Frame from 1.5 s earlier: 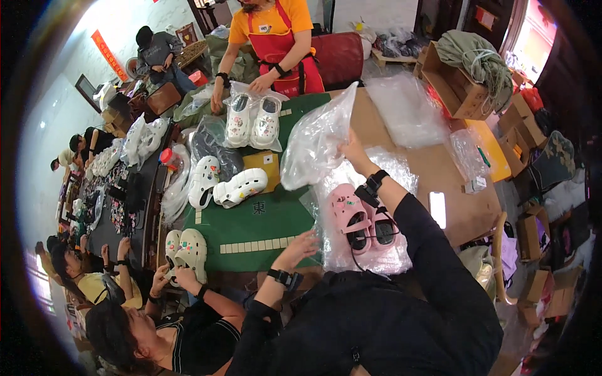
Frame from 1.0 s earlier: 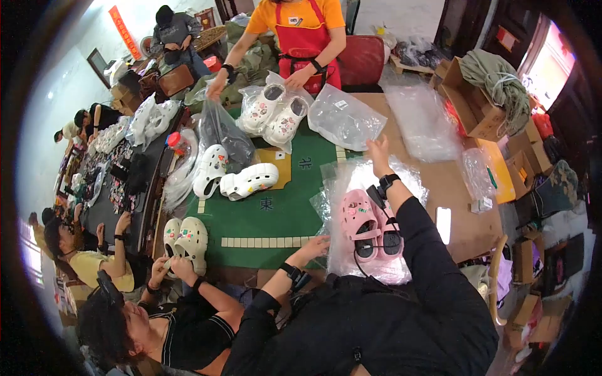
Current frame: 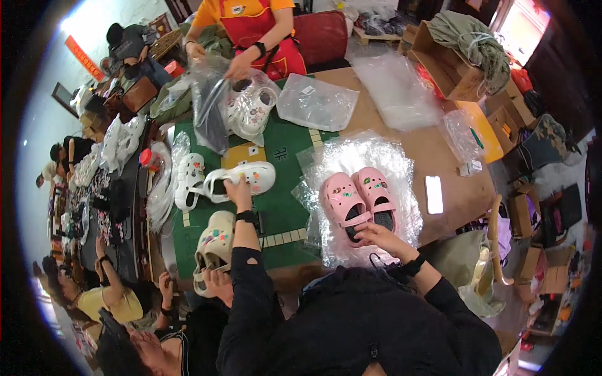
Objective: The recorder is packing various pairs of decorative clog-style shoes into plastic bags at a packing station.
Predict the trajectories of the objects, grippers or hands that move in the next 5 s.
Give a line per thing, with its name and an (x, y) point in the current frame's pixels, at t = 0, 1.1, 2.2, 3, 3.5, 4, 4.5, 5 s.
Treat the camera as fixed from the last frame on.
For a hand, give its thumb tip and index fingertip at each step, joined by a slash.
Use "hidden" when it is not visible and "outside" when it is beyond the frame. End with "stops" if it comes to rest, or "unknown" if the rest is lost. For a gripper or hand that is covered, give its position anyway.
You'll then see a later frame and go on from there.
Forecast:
white clog with charms: (242, 180) (208, 166) (251, 165) (200, 147) (202, 105) (277, 123) (291, 137) (351, 160)
white clog with charms: (189, 180) (189, 180) (189, 180) (189, 180) (189, 180) (308, 202) (353, 212) (356, 208)
left hand: (243, 175)/(233, 176) (201, 179)/(196, 170) (247, 177)/(231, 174) (198, 173)/(198, 172) (198, 143)/(203, 135) (283, 150)/(265, 142) (295, 149)/(279, 150) (332, 173)/(336, 178)
right hand: (362, 233)/(356, 231) (341, 232)/(335, 229) (353, 234)/(348, 231) (347, 234)/(344, 231) (320, 201)/(320, 192) (315, 201)/(322, 186) (363, 221)/(371, 191) (359, 214)/(367, 201)

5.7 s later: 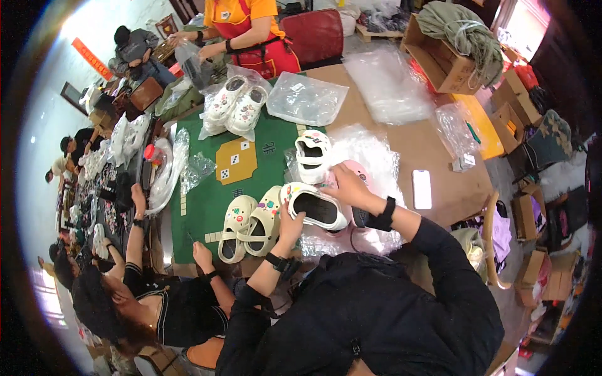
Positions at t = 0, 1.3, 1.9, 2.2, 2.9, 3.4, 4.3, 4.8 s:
white clog with charms: (313, 156) (333, 191) (338, 190) (335, 202) (328, 196) (321, 183) (293, 141) (299, 130)
white clog with charms: (315, 207) (302, 182) (302, 186) (302, 186) (299, 188) (289, 164) (268, 119) (270, 122)
left hand: (302, 215)/(286, 199) (293, 183)/(292, 166) (297, 185)/(293, 168) (297, 185)/(292, 166) (298, 192)/(294, 174) (268, 208)/(266, 198) (269, 223)/(264, 217) (268, 224)/(263, 217)
right hand: (324, 190)/(332, 167) (339, 210)/(336, 204) (335, 172)/(324, 168) (328, 177)/(313, 177) (317, 183)/(316, 182) (315, 156)/(316, 155) (286, 118)/(285, 120) (283, 119)/(284, 107)

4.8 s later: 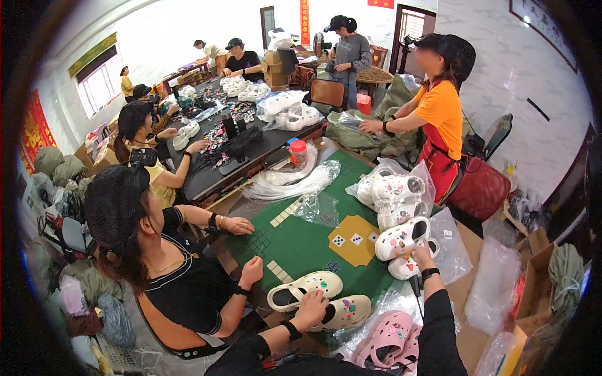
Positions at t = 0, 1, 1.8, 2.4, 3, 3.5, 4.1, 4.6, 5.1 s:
pair of beige clogs: (320, 301) (320, 302) (323, 302) (324, 298) (303, 247) (281, 267) stops
pink clog with charms: (384, 341) (384, 341) (384, 341) (384, 341) (384, 341) (384, 341) (396, 347) (394, 354) (396, 346)
left hand: (324, 309)/(326, 301) (299, 315)/(298, 298) (314, 301)/(309, 284) (313, 289)/(306, 282) (299, 234)/(294, 229) (333, 283)/(328, 275) (352, 357)/(359, 353) (342, 357)/(351, 349) (346, 347)/(352, 339)
right hand: (412, 245)/(420, 235) (384, 337)/(381, 323) (403, 368)/(402, 358) (392, 367)/(392, 357) outside/(400, 375) (381, 349)/(389, 341) (390, 349)/(397, 346) (383, 355)/(395, 349) (383, 352)/(393, 341)

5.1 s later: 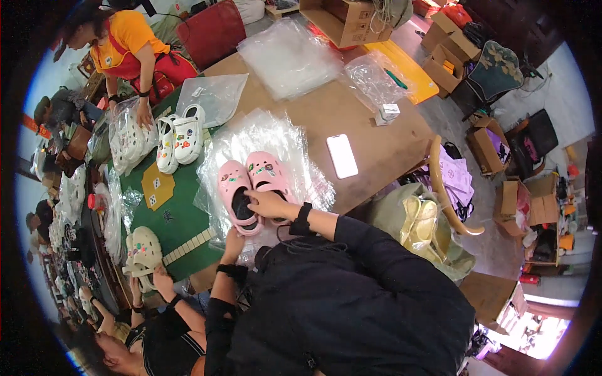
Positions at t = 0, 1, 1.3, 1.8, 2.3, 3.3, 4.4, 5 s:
pink clog with charms: (239, 196) (242, 206) (243, 208) (245, 208) (244, 208) stops
left hand: (247, 234)/(244, 224) (249, 211)/(245, 216) (250, 216)/(242, 213) (240, 226)/(229, 198) (238, 222)/(227, 199) (244, 221)/(232, 214) (244, 224)/(229, 215) (254, 230)/(237, 218)
right hand: (251, 208)/(249, 191) (269, 193)/(263, 184) (271, 191)/(267, 179) (271, 184)/(263, 170) (273, 180)/(265, 167) (272, 200)/(281, 168) (278, 217)/(278, 175) (274, 209)/(279, 175)

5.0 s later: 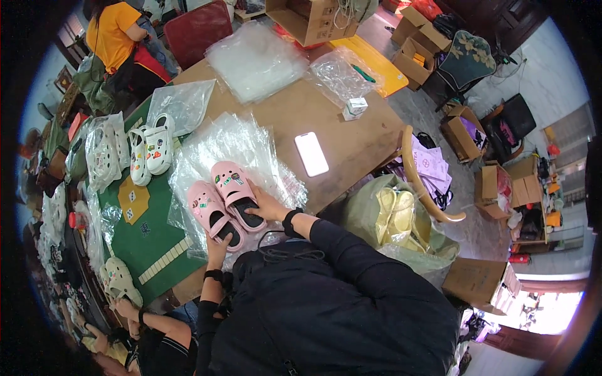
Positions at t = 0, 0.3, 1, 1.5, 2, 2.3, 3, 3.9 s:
left hand: (231, 236)/(213, 225) (230, 235)/(217, 228) (225, 228)/(215, 223) (216, 228)/(217, 224) (232, 231)/(218, 224) stops
right hand: (248, 213)/(250, 178) (249, 215)/(251, 179) (245, 212)/(249, 180) (253, 225)/(249, 181) (248, 205)/(252, 178) (251, 207)/(252, 180) (251, 207)/(253, 179) (323, 181)/(321, 176)

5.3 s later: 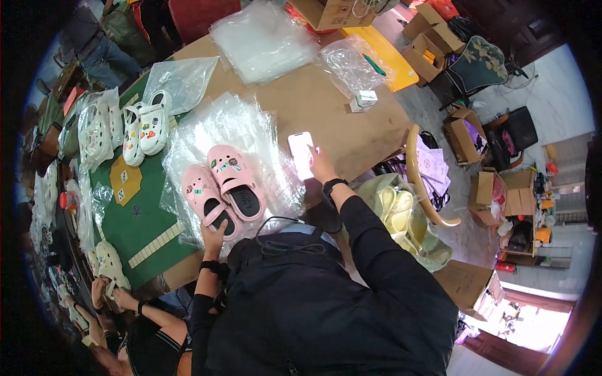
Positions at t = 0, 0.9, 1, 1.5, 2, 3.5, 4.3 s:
right hand: (311, 159)/(308, 143) (299, 155)/(301, 136) (299, 156)/(302, 137) (306, 166)/(307, 148) (296, 168)/(313, 142) (327, 162)/(324, 151) (324, 183)/(320, 170)

